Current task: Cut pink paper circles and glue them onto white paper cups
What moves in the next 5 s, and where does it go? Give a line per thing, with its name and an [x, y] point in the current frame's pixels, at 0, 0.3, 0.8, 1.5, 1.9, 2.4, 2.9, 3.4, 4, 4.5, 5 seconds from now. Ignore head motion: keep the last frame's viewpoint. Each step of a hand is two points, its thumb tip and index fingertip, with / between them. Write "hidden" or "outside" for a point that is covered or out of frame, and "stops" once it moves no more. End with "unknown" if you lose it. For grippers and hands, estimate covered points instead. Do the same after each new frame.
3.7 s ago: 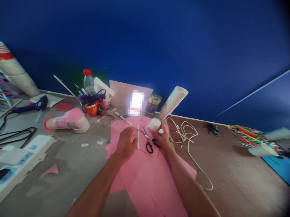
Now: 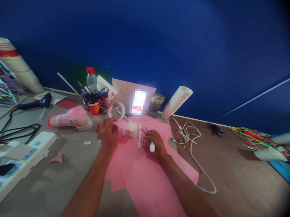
white glue stick: [152, 146] [152, 146] [152, 146] [153, 145] [153, 145] [154, 145] [154, 144] [154, 144] [154, 144] [155, 142] [156, 135]
white paper cup rim ring: [116, 112] [108, 117] stops
pink paper circle: [121, 125] [115, 126] [119, 119] [118, 120] [114, 116] [117, 116] [117, 123] [114, 123] stops
left hand: [116, 125]/[118, 121] [108, 124]/[106, 120] [115, 126]/[115, 115] [116, 130]/[120, 131] [117, 129]/[122, 126] [119, 125]/[120, 116] [111, 122]/[113, 117] [115, 123]/[114, 116] [135, 135]/[130, 119] [136, 131]/[132, 123] [131, 128]/[130, 123]
right hand: [146, 142]/[144, 139] [146, 141]/[144, 138] [147, 141]/[144, 138] [147, 140]/[145, 138] [147, 140]/[145, 138] [147, 140]/[145, 137] [148, 139]/[146, 138] [148, 139]/[146, 138] [148, 139]/[146, 138] [149, 137]/[148, 137] [154, 136]/[155, 129]

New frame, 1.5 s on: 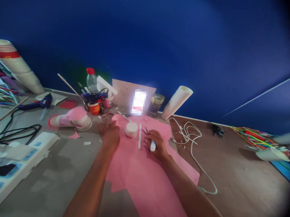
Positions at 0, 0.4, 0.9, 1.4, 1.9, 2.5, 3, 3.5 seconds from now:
white glue stick: [153, 145] [153, 145] [154, 145] [154, 144] [154, 144] [154, 144] [155, 142] [156, 135]
pink paper circle: [118, 120] [114, 116] [117, 116] [117, 123] [114, 123] stops
left hand: [116, 130]/[120, 131] [117, 130]/[122, 127] [118, 125]/[120, 116] [111, 122]/[113, 118] [115, 123]/[114, 116] [135, 135]/[129, 119] [135, 132]/[132, 123] [131, 128]/[130, 124]
right hand: [147, 141]/[145, 138] [147, 141]/[145, 138] [147, 141]/[145, 138] [148, 139]/[146, 138] [148, 139]/[146, 138] [148, 139]/[146, 139] [149, 138]/[148, 137] [154, 137]/[155, 130]

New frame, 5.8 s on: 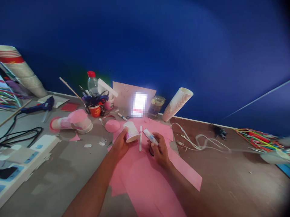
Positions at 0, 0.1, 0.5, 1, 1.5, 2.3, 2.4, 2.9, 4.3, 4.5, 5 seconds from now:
cut-down white paper cup: [131, 131] [131, 131] [131, 131] [134, 134] [137, 136] [132, 132] [129, 131] [131, 131] [138, 136] stops
white glue stick: hidden [152, 136] [156, 138] [159, 135] [160, 135] [153, 124] [149, 126] [145, 135] [146, 125] stops
left hand: [127, 127]/[133, 127] [127, 127]/[133, 127] [127, 128]/[132, 127] [137, 137]/[136, 128] [140, 142]/[138, 130] [137, 137]/[132, 127] [135, 135]/[128, 125] [137, 137]/[131, 126] [141, 144]/[139, 133] stops

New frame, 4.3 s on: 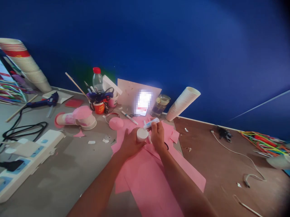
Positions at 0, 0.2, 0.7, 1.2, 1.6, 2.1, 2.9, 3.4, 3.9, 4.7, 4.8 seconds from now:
white glue stick: [151, 124] [151, 123] [151, 124] [152, 123] [152, 123] [148, 125] [144, 127] [150, 127] [143, 129] [148, 125] [148, 125]
right hand: [154, 121]/[150, 120] [152, 121]/[149, 120] [152, 122]/[149, 122] [151, 122]/[150, 124] [149, 123]/[151, 128] [145, 127]/[150, 132] [140, 130]/[144, 135] [147, 127]/[147, 127] [140, 131]/[140, 132] [146, 125]/[146, 123] [146, 125]/[146, 123]

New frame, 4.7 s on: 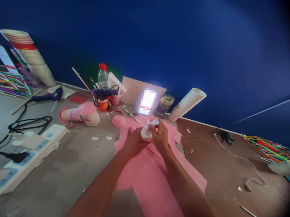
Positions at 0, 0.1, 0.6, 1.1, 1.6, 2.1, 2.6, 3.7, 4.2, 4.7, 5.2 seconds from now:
white glue stick: [152, 124] [153, 124] [151, 124] [154, 123] [158, 122] [150, 124] [154, 122] [164, 122] [154, 123] [150, 124] [157, 122]
right hand: [150, 124]/[150, 122] [151, 124]/[150, 122] [148, 125]/[147, 122] [153, 122]/[152, 123] [159, 118]/[158, 123] [146, 125]/[147, 126] [151, 122]/[152, 125] [164, 117]/[163, 122] [156, 121]/[154, 118] [150, 125]/[149, 122] [157, 123]/[156, 121]

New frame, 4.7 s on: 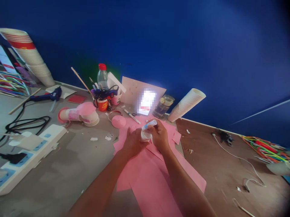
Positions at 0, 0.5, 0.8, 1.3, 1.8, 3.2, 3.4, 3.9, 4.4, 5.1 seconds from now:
white glue stick: [150, 125] [157, 123] [154, 126] [151, 129] [155, 129] [153, 128] [152, 131] [151, 131] [157, 128] [157, 126]
right hand: [149, 125]/[148, 123] [157, 123]/[156, 121] [155, 125]/[154, 124] [148, 129]/[149, 129] [152, 126]/[153, 128] [152, 125]/[151, 126] [151, 127]/[152, 130] [147, 133]/[149, 134] [156, 125]/[157, 126] [158, 120]/[159, 127]

